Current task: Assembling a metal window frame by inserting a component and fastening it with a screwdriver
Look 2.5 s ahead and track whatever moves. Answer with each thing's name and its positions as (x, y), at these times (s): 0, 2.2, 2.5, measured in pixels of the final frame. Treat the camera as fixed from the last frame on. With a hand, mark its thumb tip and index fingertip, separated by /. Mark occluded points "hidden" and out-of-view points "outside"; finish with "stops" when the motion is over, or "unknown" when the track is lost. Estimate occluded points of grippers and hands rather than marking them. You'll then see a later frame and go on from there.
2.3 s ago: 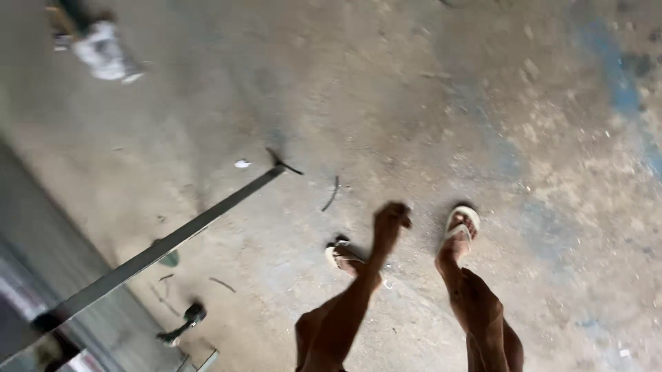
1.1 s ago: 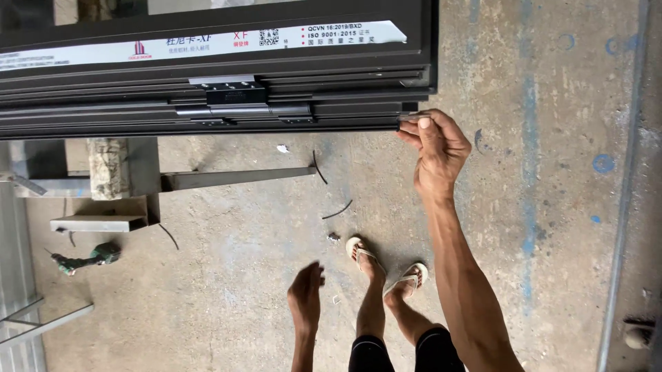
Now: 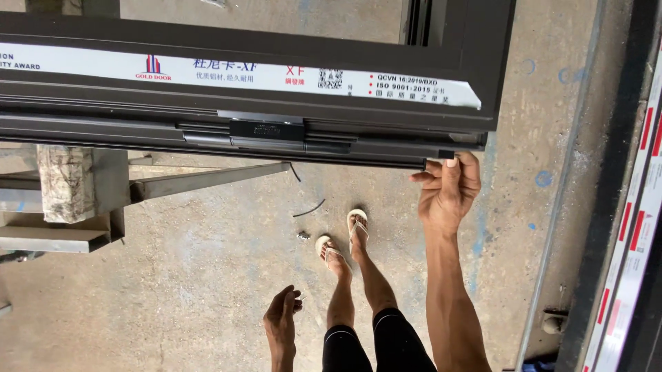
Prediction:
left hand: (290, 294)/(294, 286) outside outside
right hand: (452, 162)/(454, 152) (199, 299)/(200, 298) (64, 286)/(85, 281)

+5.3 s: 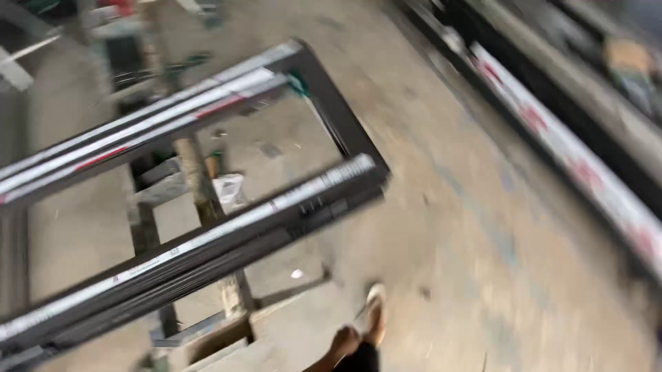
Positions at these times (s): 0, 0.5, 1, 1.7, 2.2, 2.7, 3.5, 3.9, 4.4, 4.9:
yellow and red screwdriver: hidden hidden hidden (387, 0) (291, 12) (271, 27) stops
left hand: (362, 329)/(358, 334) (480, 205)/(471, 213) (384, 131)/(383, 138) (327, 41)/(328, 47) (278, 66)/(280, 70) (277, 100)/(272, 104) (266, 96)/(266, 97) (272, 101)/(267, 103) stops

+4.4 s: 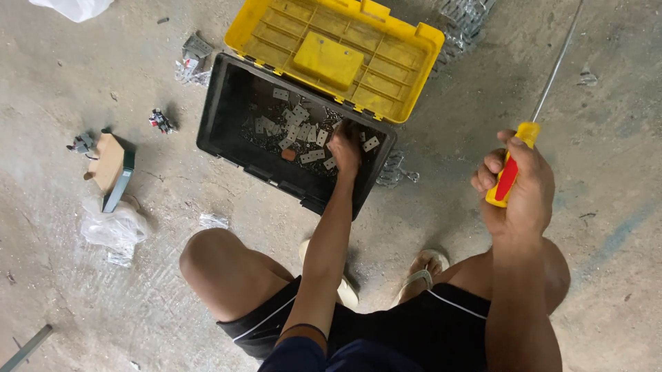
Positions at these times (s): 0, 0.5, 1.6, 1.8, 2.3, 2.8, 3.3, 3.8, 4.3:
yellow and red screwdriver: (529, 129) (532, 127) (544, 139) (546, 140) (549, 140) (557, 145) (547, 145) (534, 130) (529, 130)
left hand: (353, 129)/(344, 123) (349, 131)/(341, 124) (324, 122)/(318, 111) (326, 122)/(321, 118) (319, 115)/(321, 125) (323, 114)/(326, 114) (330, 120)/(329, 118) (320, 109)/(317, 117) (324, 127)/(321, 113)
right hand: (512, 138)/(501, 137) (516, 140)/(504, 137) (528, 152)/(516, 147) (530, 150)/(517, 145) (532, 151)/(519, 145) (540, 156)/(526, 150) (530, 158)/(518, 151) (512, 135)/(502, 132) (508, 136)/(495, 134)

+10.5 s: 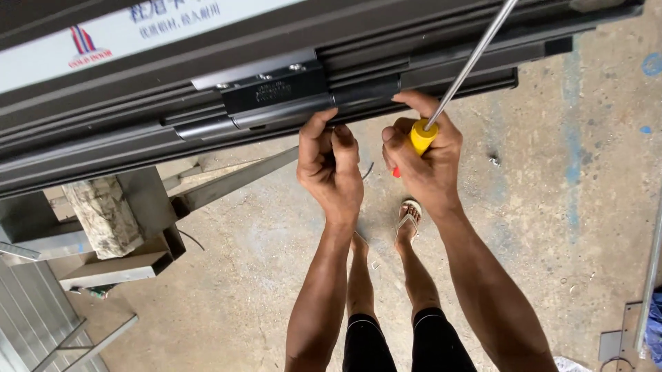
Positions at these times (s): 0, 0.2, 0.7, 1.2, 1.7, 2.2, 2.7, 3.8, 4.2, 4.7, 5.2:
yellow and red screwdriver: (428, 126) (428, 130) (420, 280) (419, 282) (398, 274) (392, 267) (371, 269) (382, 268) (391, 266) (393, 266) (388, 262)
small silver screw: hidden hidden hidden hidden (379, 118) (376, 107) (370, 108) (375, 107) (380, 106) (375, 105) (369, 105)
left hand: (340, 132)/(334, 113) (338, 129)/(335, 111) (363, 174)/(371, 173) (374, 158)/(382, 166) (369, 128)/(386, 118) (366, 134)/(383, 137) (374, 176)/(373, 191) (373, 163)/(377, 169) (384, 157)/(386, 158) (383, 146)/(387, 147) (382, 142)/(386, 145)
right hand: (385, 134)/(390, 100) (382, 130)/(392, 97) (414, 312)/(426, 273) (421, 313)/(428, 286) (391, 307)/(406, 272) (385, 304)/(399, 261) (373, 322)/(387, 299) (406, 310)/(364, 298) (418, 301)/(372, 302) (417, 279)/(370, 284) (384, 316)/(392, 279)

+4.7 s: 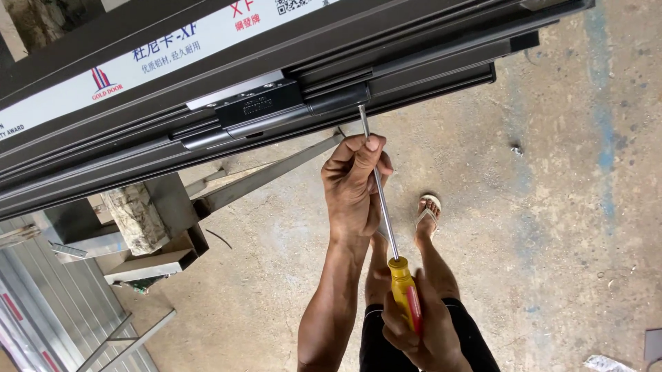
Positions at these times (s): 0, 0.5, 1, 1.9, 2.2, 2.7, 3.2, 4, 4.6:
yellow and red screwdriver: (396, 256) (394, 254) (396, 250) (417, 291) (416, 289) (394, 274) (377, 258) (380, 258) (386, 256)
left hand: (375, 142)/(380, 143) (373, 138)/(377, 141) (366, 132)/(380, 132) (338, 177)/(347, 160) (352, 168)/(358, 163) (337, 144)/(347, 134) (325, 141)/(334, 130) (355, 179)/(362, 191) (317, 217)/(321, 207)
right hand: (420, 269)/(374, 274) (391, 305)/(399, 270) (397, 284)/(397, 264) (419, 326)/(425, 300) (418, 321)/(429, 297) (392, 306)/(409, 283) (375, 293)/(384, 269) (378, 288)/(372, 300) (397, 293)/(380, 253)

